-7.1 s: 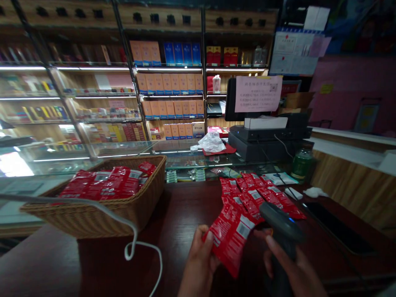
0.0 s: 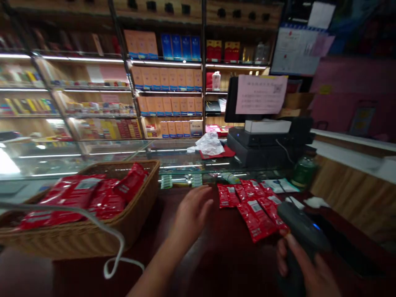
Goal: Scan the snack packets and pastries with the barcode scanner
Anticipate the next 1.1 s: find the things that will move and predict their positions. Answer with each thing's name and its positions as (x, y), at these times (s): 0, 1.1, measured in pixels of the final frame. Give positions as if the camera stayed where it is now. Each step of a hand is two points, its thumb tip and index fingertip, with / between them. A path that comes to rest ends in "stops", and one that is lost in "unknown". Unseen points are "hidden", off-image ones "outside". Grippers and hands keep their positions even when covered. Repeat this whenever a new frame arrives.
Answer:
handheld barcode scanner: (302, 235) (277, 227)
red snack packet: (256, 219) (243, 247)
left hand: (209, 201)/(212, 191) (238, 238)/(234, 230)
right hand: (294, 237)/(289, 249) (258, 234)/(259, 231)

